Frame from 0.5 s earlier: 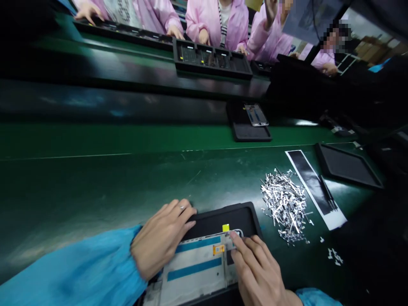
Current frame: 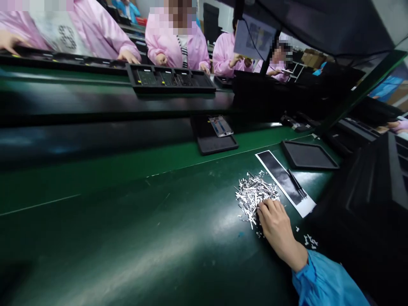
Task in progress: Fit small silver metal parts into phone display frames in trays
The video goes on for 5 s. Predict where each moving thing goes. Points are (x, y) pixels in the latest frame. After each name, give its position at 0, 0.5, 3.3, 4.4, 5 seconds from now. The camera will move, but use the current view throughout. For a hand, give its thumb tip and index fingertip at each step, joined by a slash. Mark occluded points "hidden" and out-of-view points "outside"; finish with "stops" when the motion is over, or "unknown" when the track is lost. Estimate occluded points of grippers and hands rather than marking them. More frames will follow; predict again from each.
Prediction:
black tray with phone display frame: (215, 134) (215, 134) (194, 276) (199, 291) (199, 291)
small silver metal part: hidden hidden (276, 215) (264, 220) (264, 224)
right hand: (262, 209)/(257, 210) (267, 212)/(259, 218) (269, 210)/(263, 209) (265, 218)/(267, 229) (270, 224)/(269, 229)

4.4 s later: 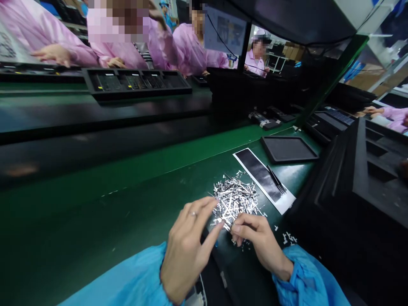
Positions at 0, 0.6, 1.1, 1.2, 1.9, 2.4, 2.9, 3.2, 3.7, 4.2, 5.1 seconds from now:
small silver metal part: (231, 229) (228, 235) (217, 246) (199, 253) (178, 285) (152, 283) (172, 271) stops
left hand: (221, 221)/(224, 213) (229, 237)/(226, 262) (217, 249)/(217, 274) (197, 255)/(198, 270) outside/(180, 296) (153, 282)/(154, 302) (159, 269)/(168, 278) (157, 272)/(166, 279) (158, 273)/(166, 282) (158, 273)/(166, 281) (155, 274)/(170, 275)
right hand: (232, 227)/(234, 239) (233, 235)/(233, 241) (251, 232)/(253, 241) (271, 234)/(272, 240) (194, 272)/(192, 285) (178, 277)/(171, 285) outside/(176, 290) outside/(174, 292) outside/(175, 294) outside/(175, 292) outside/(172, 295)

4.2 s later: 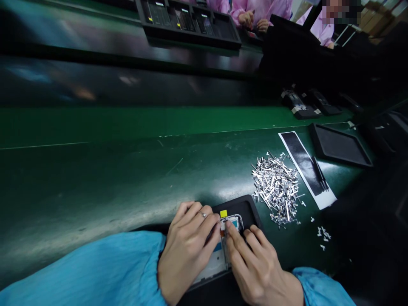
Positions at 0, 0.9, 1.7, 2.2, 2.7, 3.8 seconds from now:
left hand: (220, 220)/(222, 228) (217, 220)/(223, 225) (217, 220)/(224, 224) (216, 223)/(222, 221) (214, 228)/(222, 225) (202, 225)/(215, 225)

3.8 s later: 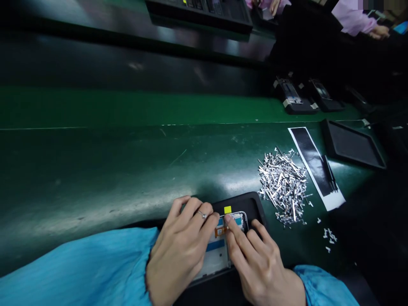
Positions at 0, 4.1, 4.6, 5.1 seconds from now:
right hand: (245, 253)/(224, 234) (352, 303)/(339, 276) (368, 292)/(355, 269) (285, 183)/(280, 183)

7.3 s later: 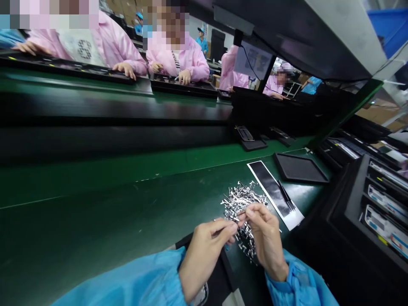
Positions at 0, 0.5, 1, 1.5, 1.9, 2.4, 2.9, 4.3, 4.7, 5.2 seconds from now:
small silver metal part: (241, 214) (228, 223) (235, 262) outside (198, 282) (172, 256) (179, 259) stops
left hand: (239, 224)/(244, 233) (228, 220)/(225, 238) (235, 259)/(238, 281) outside (202, 294)/(198, 305) (173, 257)/(172, 273) (177, 257)/(177, 271) (166, 258)/(178, 265) (166, 257)/(179, 265) (162, 260)/(178, 267)
right hand: (248, 209)/(246, 212) (235, 228)/(231, 230) (238, 259)/(236, 270) (253, 294)/outside (287, 260)/(284, 266) outside outside outside/(179, 287) stops

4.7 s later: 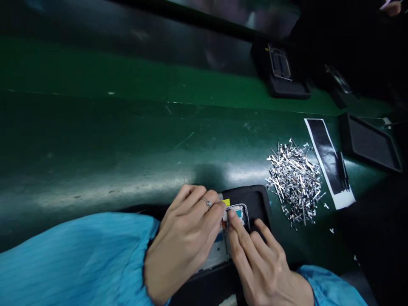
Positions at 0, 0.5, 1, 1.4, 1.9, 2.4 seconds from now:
left hand: (220, 207)/(229, 214) (216, 210)/(228, 216) (212, 212)/(224, 212) (219, 217)/(224, 213) (218, 224)/(229, 217) (214, 210)/(221, 220)
right hand: (246, 259)/(227, 230) (245, 257)/(226, 232) (249, 252)/(227, 230) (249, 250)/(227, 229) stops

